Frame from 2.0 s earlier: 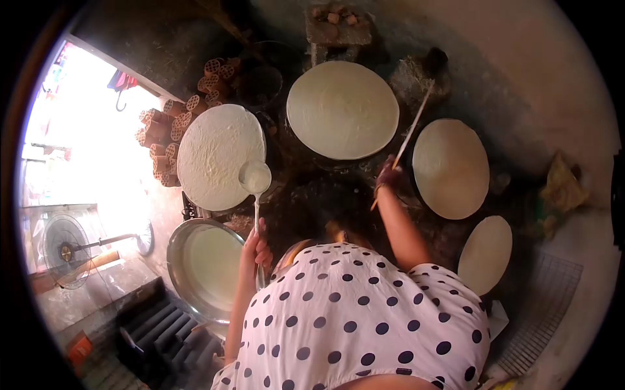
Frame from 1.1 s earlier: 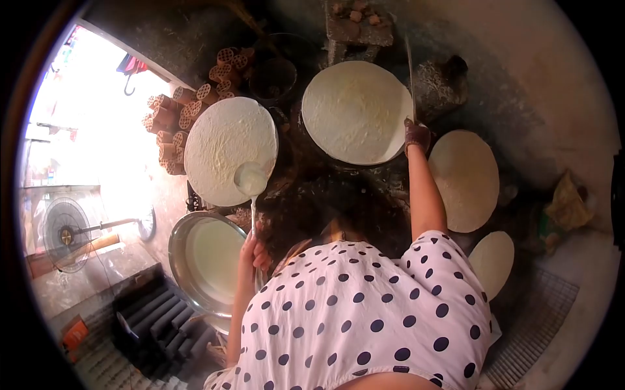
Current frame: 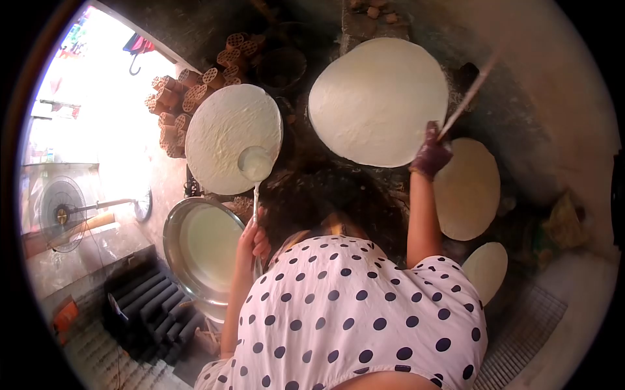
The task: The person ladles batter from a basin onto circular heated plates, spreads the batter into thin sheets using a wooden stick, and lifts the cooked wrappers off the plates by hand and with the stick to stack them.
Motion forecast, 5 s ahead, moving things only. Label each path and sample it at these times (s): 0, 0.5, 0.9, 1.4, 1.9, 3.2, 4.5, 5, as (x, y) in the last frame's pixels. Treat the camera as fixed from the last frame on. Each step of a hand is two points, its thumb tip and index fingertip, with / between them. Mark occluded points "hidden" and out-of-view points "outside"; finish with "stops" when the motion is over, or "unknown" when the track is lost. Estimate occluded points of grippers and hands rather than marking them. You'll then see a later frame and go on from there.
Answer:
metal ladle: (257, 186) (308, 197) (402, 287) (428, 344) (414, 351) (206, 239) (178, 310) (271, 234)
flat wooden stick: (461, 107) (456, 229) outside outside (445, 370) (238, 270) (224, 301) (325, 233)
thin round wrapper: (379, 102) (408, 203) outside outside outside hidden hidden hidden
left hand: (254, 225)/(260, 212) (289, 228)/(300, 216) (375, 297)/(385, 293) (410, 352)/(414, 346) (393, 361)/(401, 357) (204, 255)/(206, 248) (187, 320)/(186, 312) (266, 255)/(276, 246)
right hand: (430, 123)/(431, 129) (429, 237)/(424, 233) outside outside (419, 380)/(424, 381) (245, 289)/(247, 278) (246, 307)/(233, 303) (350, 267)/(352, 257)

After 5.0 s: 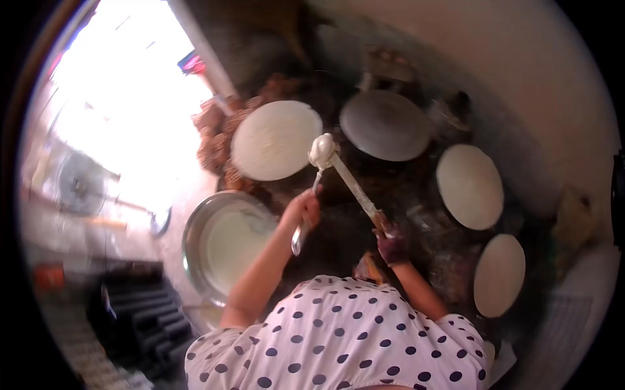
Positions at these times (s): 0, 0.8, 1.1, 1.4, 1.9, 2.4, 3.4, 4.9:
metal ladle: (319, 174) (406, 114) (397, 107) (385, 91) (344, 102) (333, 130) (342, 140) (338, 145)
flat wooden stick: (359, 195) (443, 140) (420, 137) (410, 134) (414, 132) (414, 124) (412, 117) (401, 120)
left hand: (312, 193)/(320, 189) (403, 126)/(404, 127) (395, 117)/(394, 114) (383, 105)/(381, 98) (342, 121)/(345, 117) (334, 147)/(337, 143) (340, 163)/(344, 156) (339, 165)/(341, 159)
right hand: (381, 232)/(383, 217) (447, 171)/(450, 165) (417, 152)/(423, 149) (405, 145)/(406, 152) (416, 142)/(416, 146) (418, 140)/(418, 138) (418, 124)/(418, 124) (410, 134)/(407, 131)

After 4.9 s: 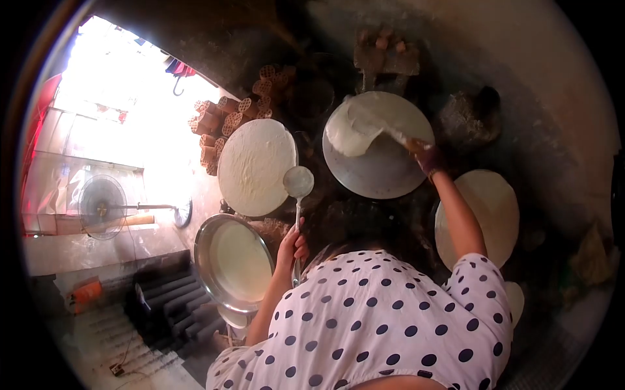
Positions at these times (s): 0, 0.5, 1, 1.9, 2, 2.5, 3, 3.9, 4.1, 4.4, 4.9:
metal ladle: (298, 203) (302, 223) (297, 238) (252, 274) (253, 272) (267, 262) (294, 248) (313, 242) (314, 243) (313, 242) (329, 201)
flat wooden stick: (398, 136) (379, 145) (392, 176) (331, 197) (346, 211) (369, 211) (407, 211) (411, 190) (420, 183) (422, 180) (401, 185)
left hand: (297, 230)/(302, 220) (301, 249)/(305, 238) (296, 265)/(301, 254) (255, 293)/(259, 284) (255, 291)/(260, 282) (263, 286)/(272, 276) (285, 273)/(294, 263) (303, 267)/(312, 258) (305, 268)/(314, 259) (303, 269)/(312, 259) (325, 216)/(332, 212)
right hand: (409, 157)/(407, 149) (407, 156)/(404, 148) (425, 185)/(419, 173) (328, 211)/(327, 217) (342, 223)/(340, 231) (370, 234)/(368, 240) (409, 232)/(405, 239) (404, 206)/(410, 200) (413, 199)/(415, 191) (421, 193)/(421, 186) (416, 213)/(416, 208)

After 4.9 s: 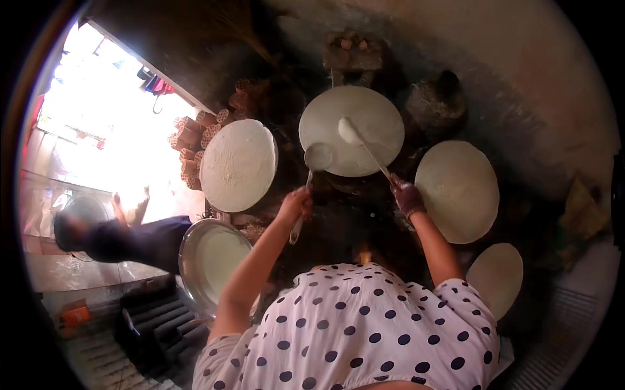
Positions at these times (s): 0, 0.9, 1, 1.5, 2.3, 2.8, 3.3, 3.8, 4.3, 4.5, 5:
metal ladle: (310, 175) (296, 193) (294, 211) (328, 242) (394, 235) (382, 241) (385, 237) (373, 231) (401, 286) (413, 305) (420, 372)
flat wooden stick: (376, 159) (372, 152) (342, 168) (386, 241) (502, 168) (481, 152) (507, 162) (526, 162) (503, 375) outside outside
thin round wrapper: (457, 191) (457, 191) (457, 191) (457, 191) (461, 202) (457, 204) (465, 205) (472, 202) (479, 323) outside outside
left hand: (307, 191)/(314, 187) (292, 212)/(301, 205) (290, 229)/(296, 223) (307, 268)/(322, 261) (384, 280)/(384, 260) (374, 271)/(376, 260) (376, 265)/(379, 254) (370, 274)/(370, 256) (379, 298)/(388, 292) (390, 314)/(400, 310) (399, 378)/(409, 376)
right hand: (394, 183)/(394, 179) (375, 169)/(377, 166) (363, 184)/(366, 180) (384, 277)/(395, 266) (505, 195)/(506, 200) (491, 173)/(495, 167) (505, 179)/(508, 177) (522, 186)/(527, 186) (475, 374)/(473, 372) outside outside

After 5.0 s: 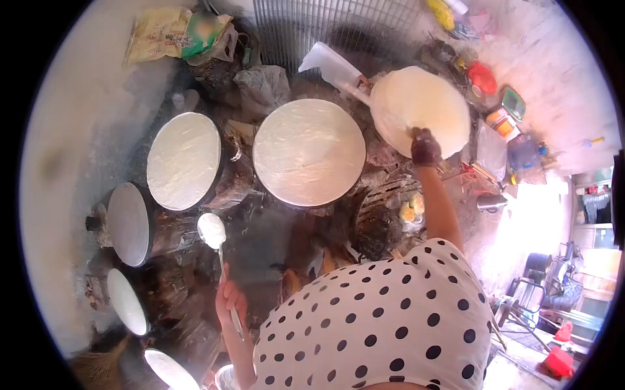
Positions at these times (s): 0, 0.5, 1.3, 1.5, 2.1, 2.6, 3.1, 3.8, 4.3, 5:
metal ladle: (220, 253) (232, 347) (251, 383) (254, 384) (257, 388) outside outside (122, 314) (107, 235) (110, 214)
flat wooden stick: (366, 99) (303, 157) (252, 380) (254, 384) (259, 375) outside outside (147, 280) (123, 215) (132, 207)
thin round wrapper: (420, 111) (404, 108) stops
left hand: (223, 283)/(226, 267) (248, 362)/(243, 352) (257, 382)/(257, 382) (260, 385)/(260, 383) (263, 388)/(260, 384) outside outside (130, 320)/(127, 312) (111, 241)/(112, 238) (116, 224)/(114, 217)
right hand: (418, 137)/(415, 133) (327, 185)/(325, 178) (255, 380)/(254, 379) (259, 385)/(255, 380) (266, 370)/(259, 371) outside outside (169, 274)/(160, 267) (139, 217)/(132, 208) (138, 214)/(142, 211)

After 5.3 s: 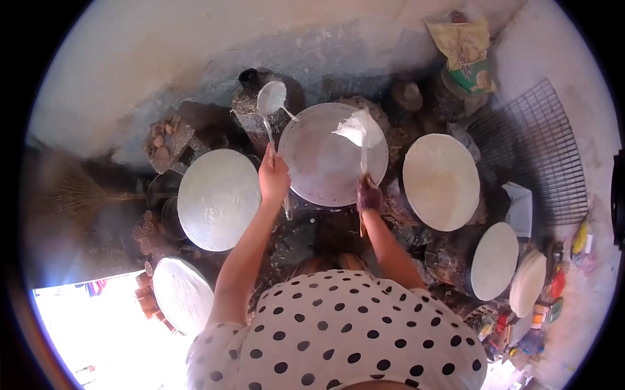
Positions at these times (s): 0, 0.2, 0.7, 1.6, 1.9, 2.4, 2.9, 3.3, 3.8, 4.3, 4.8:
metal ladle: (268, 124) (278, 148) (271, 169) (291, 251) (288, 245) (292, 244) (288, 245) (290, 250) (297, 274) (283, 285) (264, 325)
flat wooden stick: (364, 164) (377, 167) (369, 155) (366, 139) (342, 145) (352, 137) (339, 142) (335, 151) (347, 159) (386, 159) (332, 210)
left hand: (278, 154)/(279, 145) (278, 181)/(282, 167) (263, 207)/(273, 193) (302, 266)/(304, 256) (297, 269)/(300, 256) (299, 272)/(301, 258) (294, 271)/(296, 257) (298, 275)/(301, 261) (311, 295)/(309, 283) (296, 303)/(294, 293) (277, 332)/(276, 323)
right hand: (360, 176)/(365, 175) (379, 178)/(375, 175) (372, 166)/(371, 163) (375, 151)/(374, 144) (357, 152)/(362, 154) (368, 148)/(368, 143) (359, 149)/(359, 143) (360, 153)/(357, 146) (372, 155)/(363, 147) (396, 173)/(390, 173) (324, 218)/(329, 218)

